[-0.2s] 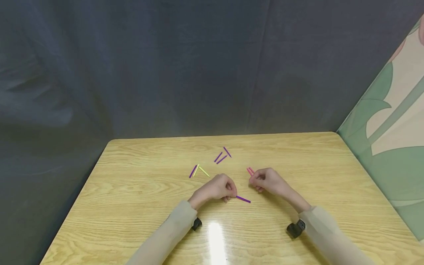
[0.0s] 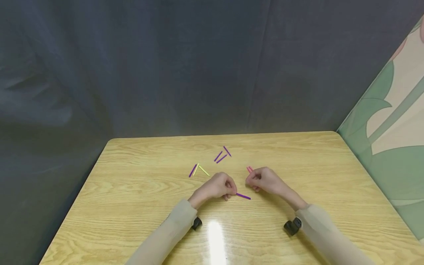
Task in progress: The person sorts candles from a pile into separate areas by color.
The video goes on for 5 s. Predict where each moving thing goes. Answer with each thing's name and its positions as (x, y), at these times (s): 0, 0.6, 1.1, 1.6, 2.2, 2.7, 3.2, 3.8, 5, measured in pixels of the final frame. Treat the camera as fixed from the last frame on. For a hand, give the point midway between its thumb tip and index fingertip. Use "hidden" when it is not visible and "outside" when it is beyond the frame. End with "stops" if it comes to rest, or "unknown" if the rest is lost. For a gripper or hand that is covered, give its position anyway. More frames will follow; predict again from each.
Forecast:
purple candle: (243, 196) (241, 191) (241, 191) (240, 191) (243, 191) (248, 189) (254, 182) (260, 174) (259, 172)
right hand: (253, 183) (247, 188) (244, 191) (245, 191) (248, 191) (252, 189) (258, 183) (265, 174) (263, 172)

